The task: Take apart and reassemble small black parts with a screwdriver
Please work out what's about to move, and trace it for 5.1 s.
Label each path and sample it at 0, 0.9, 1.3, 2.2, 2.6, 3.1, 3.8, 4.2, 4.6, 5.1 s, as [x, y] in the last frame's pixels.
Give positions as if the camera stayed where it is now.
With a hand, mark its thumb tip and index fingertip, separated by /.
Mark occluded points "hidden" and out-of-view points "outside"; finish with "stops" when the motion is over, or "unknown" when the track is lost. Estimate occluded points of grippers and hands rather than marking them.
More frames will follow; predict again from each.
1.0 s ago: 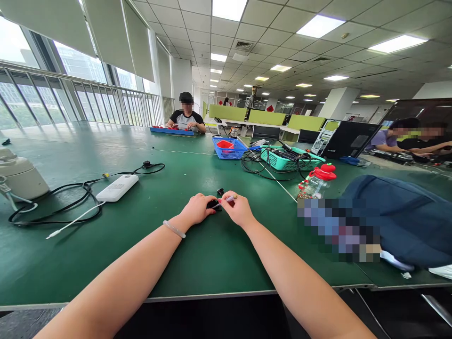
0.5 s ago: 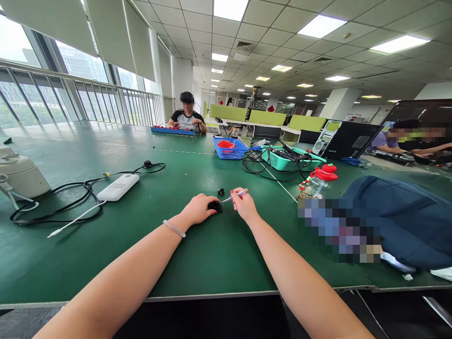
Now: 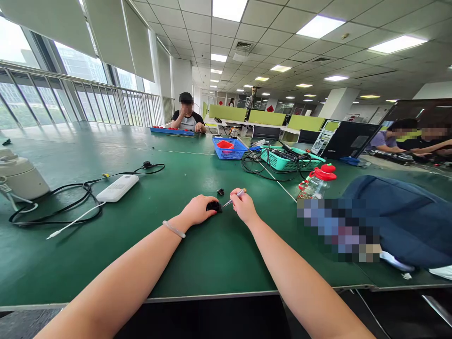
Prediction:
small silver screwdriver: [234, 198] [233, 197] [230, 197] [236, 189] [231, 192] [232, 191] [228, 196] stops
larger round black part: [214, 206] [214, 206] [214, 205] [214, 206] [210, 201] [204, 199] [206, 201] [208, 203] [212, 207] [191, 229]
small black plastic part: [220, 192] [220, 192] [220, 192] [220, 192] [220, 192] [219, 194] [213, 201] [214, 201] hidden hidden
left hand: [215, 211]/[218, 202] [217, 212]/[219, 204] [217, 210]/[218, 201] [208, 198]/[209, 199] [210, 202]/[214, 197] [210, 203]/[206, 193] [214, 206]/[209, 197] [215, 205]/[213, 195] [218, 209]/[218, 206] [197, 230]/[198, 228]
right hand: [232, 193]/[232, 200] [229, 190]/[231, 199] [225, 193]/[227, 201] [234, 189]/[232, 188] [230, 192]/[229, 194] [233, 189]/[231, 193] [236, 187]/[233, 196] [238, 186]/[235, 194] [237, 186]/[234, 194] [234, 188]/[231, 196]

